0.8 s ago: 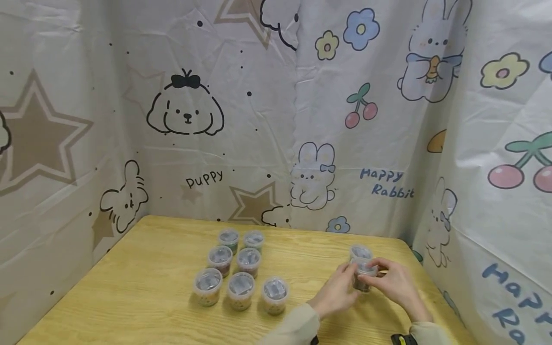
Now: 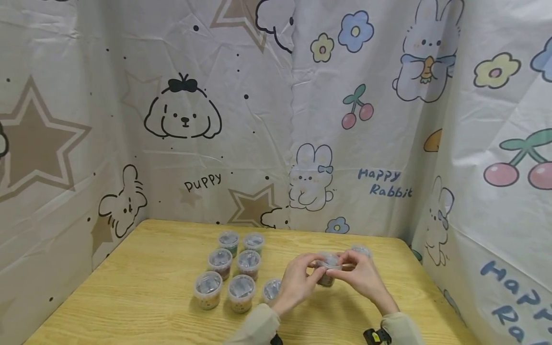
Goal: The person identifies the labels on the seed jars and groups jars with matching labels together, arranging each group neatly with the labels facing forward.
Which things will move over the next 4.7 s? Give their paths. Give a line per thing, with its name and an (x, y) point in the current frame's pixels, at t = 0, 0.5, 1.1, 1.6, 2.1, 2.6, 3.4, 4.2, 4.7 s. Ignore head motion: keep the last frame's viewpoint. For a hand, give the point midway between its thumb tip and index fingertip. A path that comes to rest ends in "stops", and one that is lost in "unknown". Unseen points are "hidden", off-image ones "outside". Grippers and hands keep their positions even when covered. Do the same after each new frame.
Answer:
seed jar with purple label: (327, 269) (322, 262) (323, 251) (314, 247) (316, 247) (307, 246) (303, 241) stops
left hand: (324, 261) (318, 250) (316, 251) (314, 252) (312, 251) (305, 250) (303, 248) (302, 247) (299, 245)
right hand: (331, 265) (327, 258) (334, 251) (324, 246) (324, 245) (317, 243) (313, 239) stops

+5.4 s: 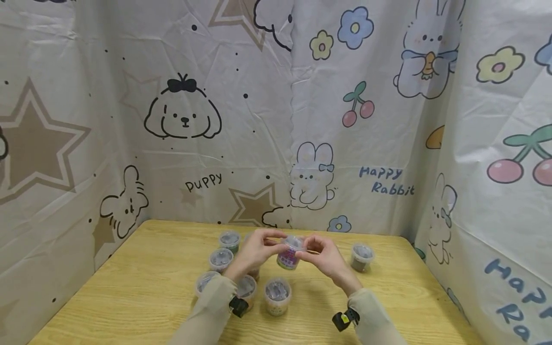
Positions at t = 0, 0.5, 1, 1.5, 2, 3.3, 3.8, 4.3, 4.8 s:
seed jar with purple label: (290, 253) (283, 257) (278, 262) (278, 265) stops
left hand: (287, 239) (279, 254) (271, 259) (265, 262) (264, 262) (292, 257) (312, 262) (327, 261) (342, 263)
right hand: (298, 250) (290, 257) (285, 265) (285, 270) (285, 270) (301, 257) (328, 252) (351, 249) (362, 251)

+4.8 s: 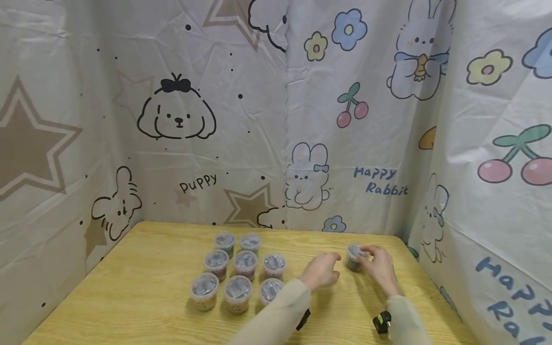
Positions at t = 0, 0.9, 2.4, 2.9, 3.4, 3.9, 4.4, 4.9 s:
seed jar with teal label: (354, 257) (349, 259) (322, 246) (308, 246) (295, 243) (292, 244) stops
left hand: (337, 263) (342, 262) (316, 245) (303, 245) (296, 246) (292, 248) stops
right hand: (356, 250) (349, 260) (330, 246) (318, 244) (305, 240) (303, 243) (298, 242) (298, 242)

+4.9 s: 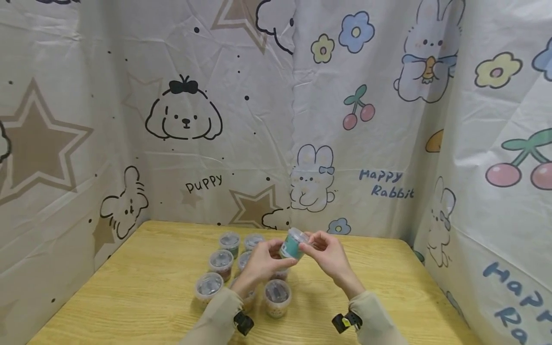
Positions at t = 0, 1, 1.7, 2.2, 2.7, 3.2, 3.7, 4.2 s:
seed jar with teal label: (294, 244) (292, 242) (290, 235) (289, 235) (285, 236) (283, 234) (281, 239) (281, 246)
left hand: (293, 248) (291, 247) (288, 239) (283, 225) (282, 230) (280, 231) (270, 237) (270, 244)
right hand: (303, 243) (301, 241) (299, 233) (296, 234) (288, 233) (285, 232) (285, 238) (285, 247)

